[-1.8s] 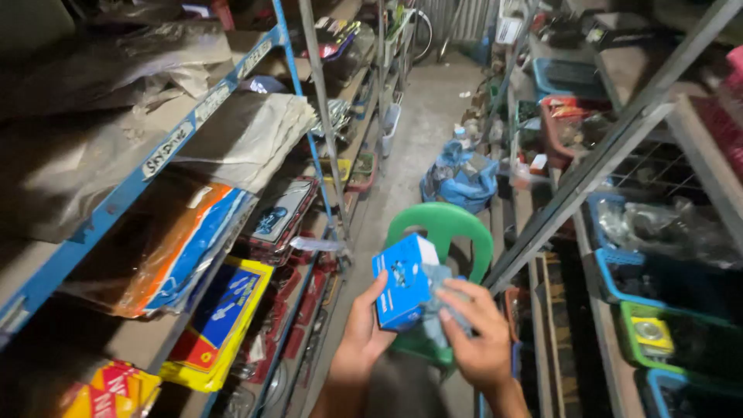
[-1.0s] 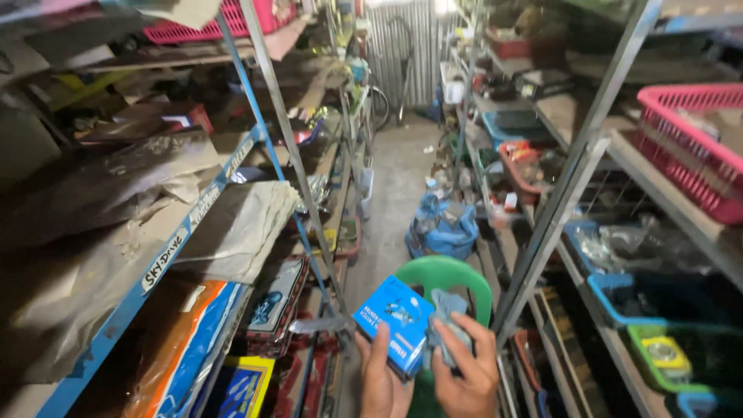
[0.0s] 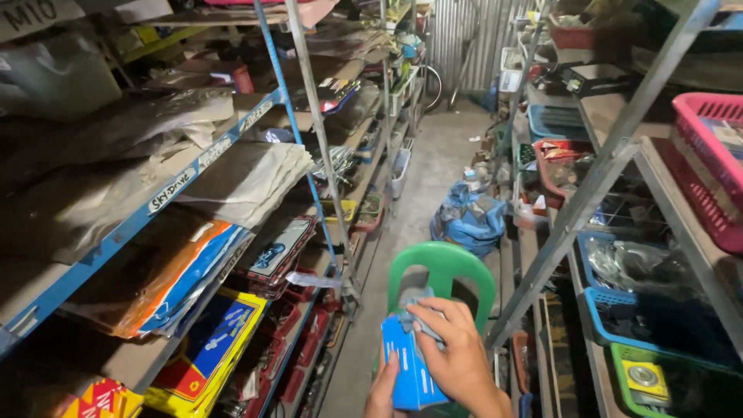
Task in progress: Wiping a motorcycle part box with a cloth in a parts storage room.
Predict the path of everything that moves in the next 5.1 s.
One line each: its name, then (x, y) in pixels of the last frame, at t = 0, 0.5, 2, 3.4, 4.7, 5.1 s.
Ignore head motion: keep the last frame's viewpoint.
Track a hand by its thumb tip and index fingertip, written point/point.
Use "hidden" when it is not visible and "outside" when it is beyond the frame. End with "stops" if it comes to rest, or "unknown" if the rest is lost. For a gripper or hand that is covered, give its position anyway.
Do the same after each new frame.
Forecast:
blue main switch box: (410, 363) (409, 297) (362, 323) (384, 317) (397, 304) (381, 306)
grey-blue cloth: (417, 309) (397, 295) (384, 346) (408, 331) (425, 338) (405, 344)
left hand: (393, 357)/(394, 330) (387, 298)/(402, 288) (335, 327)/(347, 304) (366, 309)/(388, 298) (380, 316)/(389, 270) (386, 332)/(350, 276)
right hand: (420, 336)/(409, 311) (403, 325)/(393, 297) (379, 363)/(368, 335) (404, 365)/(394, 289) (401, 339)/(419, 294) (424, 324)/(406, 296)

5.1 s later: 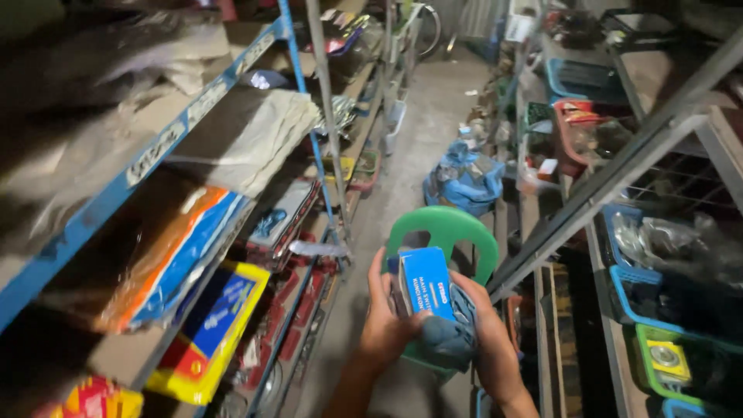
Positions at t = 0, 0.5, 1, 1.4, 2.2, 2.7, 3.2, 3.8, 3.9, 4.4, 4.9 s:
blue main switch box: (423, 287) (427, 307) (473, 318) (470, 320) (460, 337) (467, 314) (450, 308) (431, 288) (428, 288) (409, 270) (413, 278)
grey-blue cloth: (450, 330) (455, 331) (478, 319) (475, 318) (483, 299) (475, 322) (499, 326) (503, 295) (489, 297) (451, 290) (515, 307)
left hand: (429, 316)/(384, 251) (437, 340)/(399, 278) (470, 390)/(456, 276) (461, 369)/(459, 276) (451, 342)/(439, 284) (448, 327)/(444, 268) (454, 336)/(421, 264) (427, 321)/(388, 266) (423, 320)/(392, 264) (404, 299)/(378, 249) (420, 312)/(376, 254)
right hand: (476, 312)/(448, 277) (455, 315)/(450, 273) (466, 329)/(484, 276) (463, 327)/(478, 284) (490, 306)/(475, 285) (470, 343)/(490, 285) (499, 326)/(494, 294) (502, 325)/(506, 286) (467, 328)/(468, 294) (432, 325)/(430, 293) (550, 306)/(538, 284)

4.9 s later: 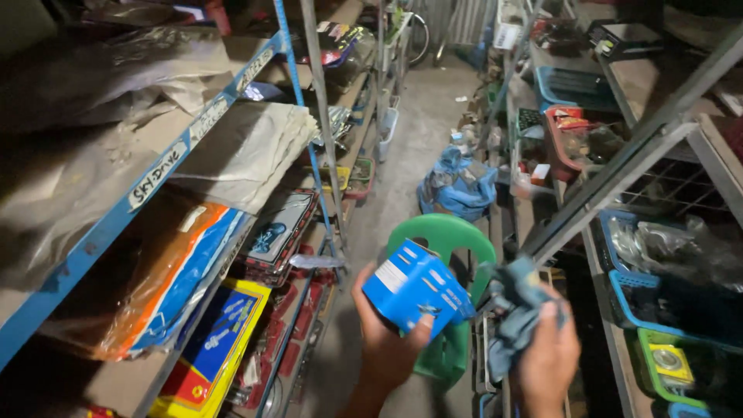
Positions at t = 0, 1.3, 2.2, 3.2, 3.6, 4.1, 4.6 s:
blue main switch box: (413, 289) (416, 306) (446, 319) (451, 296) (446, 305) (395, 337) (390, 326)
grey-blue cloth: (515, 311) (429, 298) (462, 275) (496, 315) (490, 262) (438, 314) (432, 343)
left hand: (424, 324)/(375, 267) (433, 329)/(421, 287) (447, 326)/(414, 271) (445, 316)/(424, 253) (439, 330)/(410, 271) (394, 359)/(350, 316) (352, 333)/(360, 284)
right hand: (550, 308)/(536, 287) (428, 323)/(419, 294) (474, 299)/(461, 272) (499, 303)/(489, 286) (490, 280)/(487, 254) (442, 326)/(436, 304) (425, 344)/(421, 325)

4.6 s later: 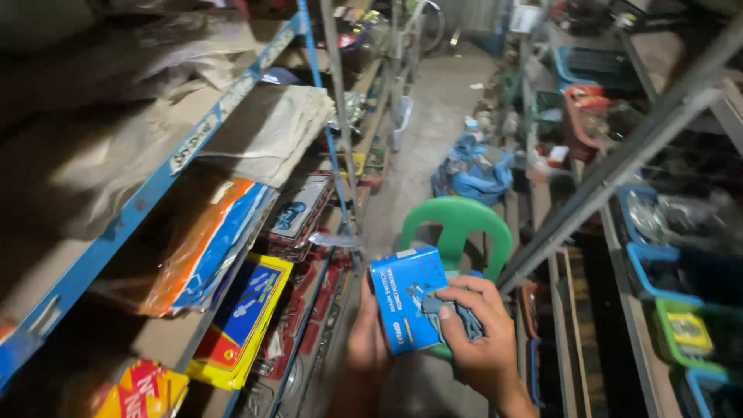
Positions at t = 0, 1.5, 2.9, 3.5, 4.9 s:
blue main switch box: (411, 300) (456, 309) (392, 341) (451, 314) (388, 303)
grey-blue cloth: (452, 315) (489, 314) (397, 335) (488, 302) (402, 317)
left hand: (375, 304)/(382, 261) (417, 299)/(444, 282) (357, 321)/(392, 319) (433, 308)/(438, 280) (372, 313)/(370, 278)
right hand: (444, 316)/(441, 297) (487, 336)/(487, 265) (399, 353)/(409, 297) (486, 319)/(481, 285) (398, 341)/(406, 325)

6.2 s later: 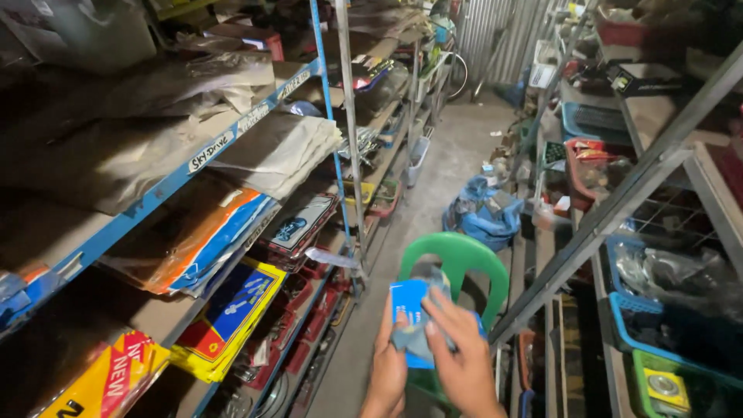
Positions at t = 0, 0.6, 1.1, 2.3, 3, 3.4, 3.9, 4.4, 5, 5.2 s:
blue main switch box: (413, 318) (351, 301) (387, 296) (393, 295) (356, 281) (364, 285) (397, 305) (401, 296) (378, 296) (369, 307)
grey-blue cloth: (425, 322) (346, 328) (395, 315) (414, 316) (360, 275) (359, 298) (430, 289) (439, 309) (401, 311) (390, 309)
left hand: (402, 320)/(398, 294) (329, 307)/(340, 297) (360, 288)/(383, 284) (380, 294)/(377, 275) (344, 287)/(345, 271) (343, 288)/(360, 276) (378, 303)/(389, 278) (385, 301)/(370, 271) (354, 290)/(378, 271) (355, 304)/(366, 276)
right hand: (427, 334)/(423, 304) (353, 342)/(343, 307) (392, 337)/(389, 306) (414, 346)/(408, 310) (352, 319)/(347, 289) (348, 331)/(349, 298) (430, 289)/(436, 259) (446, 335)/(452, 301) (413, 322)/(408, 287) (405, 319)/(396, 291)

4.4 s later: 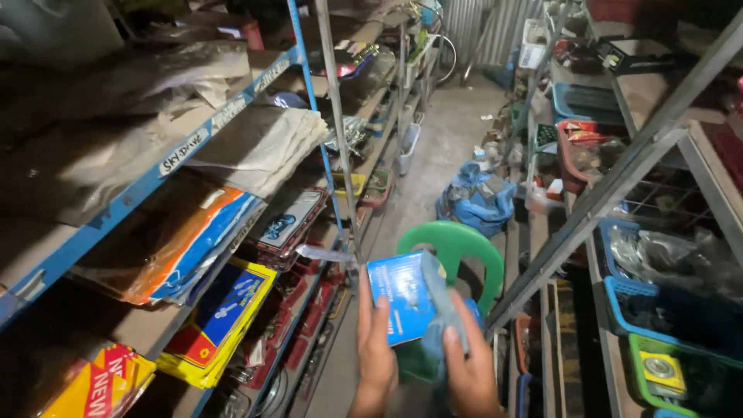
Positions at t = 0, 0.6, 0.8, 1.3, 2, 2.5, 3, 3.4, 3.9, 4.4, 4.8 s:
blue main switch box: (401, 297) (377, 298) (368, 309) (358, 326) (418, 327) (394, 304) (365, 292) (369, 306) (402, 304) (479, 295) (650, 297)
grey-blue cloth: (440, 309) (401, 313) (389, 312) (367, 317) (448, 323) (413, 310) (371, 302) (390, 305) (439, 311) (509, 323) (710, 359)
left hand: (384, 303)/(368, 272) (352, 292)/(376, 271) (354, 307)/(364, 277) (347, 312)/(376, 301) (406, 326)/(418, 309) (383, 321)/(389, 308) (352, 306)/(375, 299) (357, 306)/(387, 302) (387, 311)/(392, 272) (477, 341)/(442, 270) (654, 397)/(590, 239)
right hand: (448, 336)/(452, 299) (413, 325)/(407, 288) (405, 322)/(395, 293) (343, 364)/(378, 307) (430, 331)/(450, 305) (389, 324)/(422, 287) (351, 315)/(389, 280) (385, 304)/(400, 288) (442, 301)/(437, 273) (494, 362)/(510, 318) (656, 391)/(726, 352)

